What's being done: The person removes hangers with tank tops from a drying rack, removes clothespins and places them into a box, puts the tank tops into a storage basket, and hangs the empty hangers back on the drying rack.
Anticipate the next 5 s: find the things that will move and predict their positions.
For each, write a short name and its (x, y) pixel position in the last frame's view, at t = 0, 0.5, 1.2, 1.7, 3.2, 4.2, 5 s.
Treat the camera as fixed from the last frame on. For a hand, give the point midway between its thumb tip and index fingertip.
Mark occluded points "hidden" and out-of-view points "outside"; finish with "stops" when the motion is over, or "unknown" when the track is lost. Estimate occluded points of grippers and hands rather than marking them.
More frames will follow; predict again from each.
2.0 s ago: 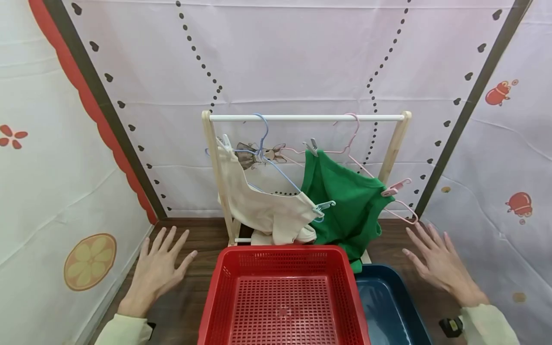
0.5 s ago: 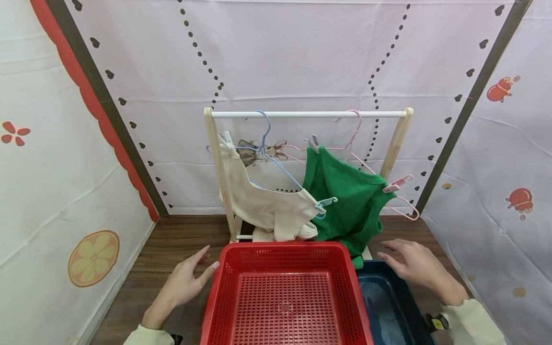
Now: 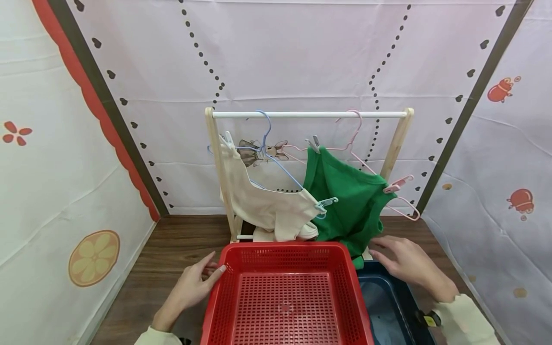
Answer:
mint green clothespin: (326, 203) (326, 203) (326, 203) (326, 203) (325, 201) (330, 194) (334, 193)
right hand: (358, 247) (350, 243) (330, 228) (316, 213) (299, 205) (300, 200) (305, 195)

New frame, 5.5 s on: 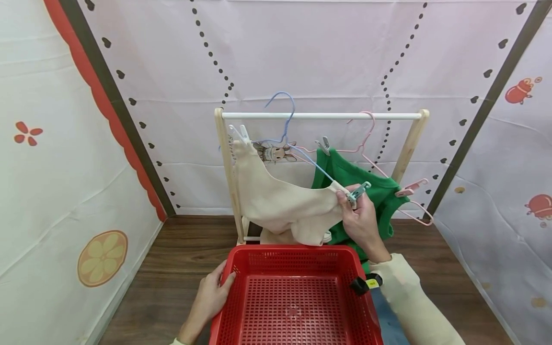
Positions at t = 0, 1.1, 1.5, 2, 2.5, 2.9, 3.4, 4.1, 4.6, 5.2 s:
blue wire hanger: (285, 144) (310, 139) (314, 140) (321, 139) (327, 138) (321, 140) (322, 138) (324, 134) (327, 131) (339, 124)
cream tank top: (287, 205) (303, 209) (306, 211) (311, 214) (313, 218) (309, 222) (306, 228) (306, 236) (306, 242) (311, 247)
white clothespin: (241, 135) (256, 131) (258, 133) (262, 132) (261, 132) (251, 138) (241, 135) (232, 131) (225, 128) (223, 116)
mint green clothespin: (359, 193) (393, 194) (402, 197) (414, 198) (425, 199) (428, 202) (435, 204) (451, 210) (464, 216) (485, 221)
right hand: (327, 194) (354, 193) (363, 196) (374, 197) (380, 197) (381, 201) (388, 203) (398, 209) (409, 214) (428, 220)

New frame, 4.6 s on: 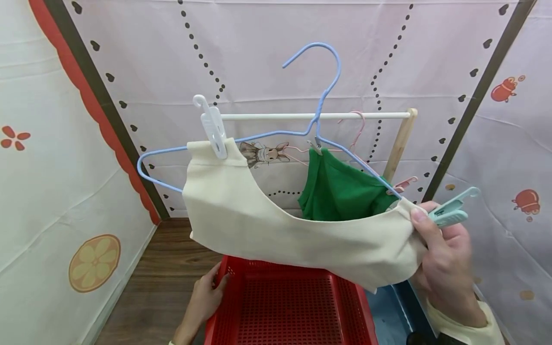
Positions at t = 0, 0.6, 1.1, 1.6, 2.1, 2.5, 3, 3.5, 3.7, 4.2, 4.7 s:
blue wire hanger: (316, 131) (327, 124) (328, 127) (342, 121) (347, 118) (354, 113) (346, 119) (339, 124) (330, 128) (318, 147) (313, 158)
cream tank top: (298, 241) (302, 246) (300, 256) (311, 259) (313, 267) (315, 272) (316, 271) (318, 269) (311, 271) (306, 272) (304, 276)
white clothespin: (214, 129) (212, 118) (203, 122) (211, 113) (202, 111) (199, 105) (219, 111) (237, 118) (232, 126) (233, 145) (235, 161)
mint green clothespin: (450, 212) (469, 217) (475, 222) (497, 223) (509, 227) (521, 227) (494, 219) (471, 211) (458, 209) (433, 212) (421, 218)
right hand: (398, 211) (415, 217) (424, 227) (444, 231) (453, 237) (463, 237) unknown

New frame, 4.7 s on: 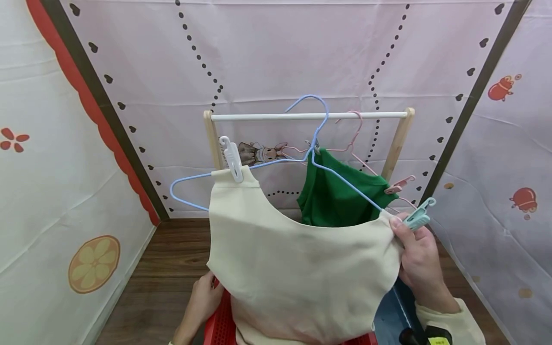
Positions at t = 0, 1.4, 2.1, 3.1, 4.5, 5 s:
blue wire hanger: (310, 158) (298, 200) (292, 213) (289, 225) stops
cream tank top: (303, 275) (300, 287) (299, 292) stops
white clothespin: (233, 161) (239, 205) (243, 221) (247, 233) stops
mint green clothespin: (418, 217) (390, 235) (375, 238) (363, 244) stops
left hand: (216, 274) (216, 266) (217, 265) (219, 272) (208, 252) (220, 234)
right hand: (379, 221) (358, 241) (346, 244) (337, 250) stops

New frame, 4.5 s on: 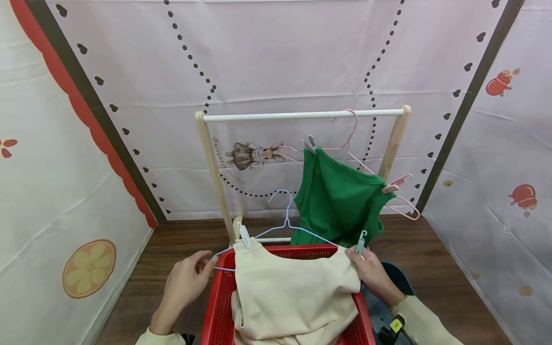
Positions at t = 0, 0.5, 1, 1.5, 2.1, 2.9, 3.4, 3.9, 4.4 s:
left hand: (204, 254) (217, 236) (227, 228) (237, 235) (238, 228) (237, 240) (236, 236) (233, 230) (236, 230)

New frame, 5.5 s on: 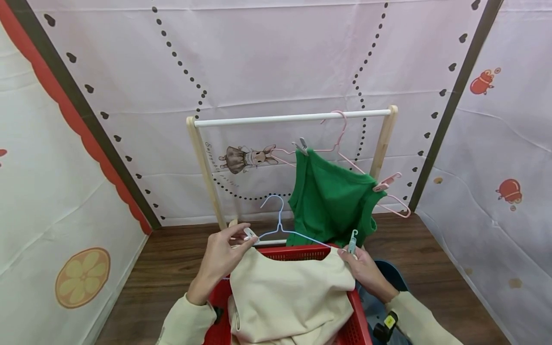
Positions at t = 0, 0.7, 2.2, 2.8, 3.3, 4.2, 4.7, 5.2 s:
cream tank top: (291, 297) (292, 298) (292, 300) (291, 305) (285, 286) (285, 293) stops
white clothespin: (251, 235) (270, 239) (320, 264) (332, 270) (341, 277) (358, 292) stops
left hand: (244, 232) (262, 240) (313, 264) (325, 269) (335, 275) (351, 293) stops

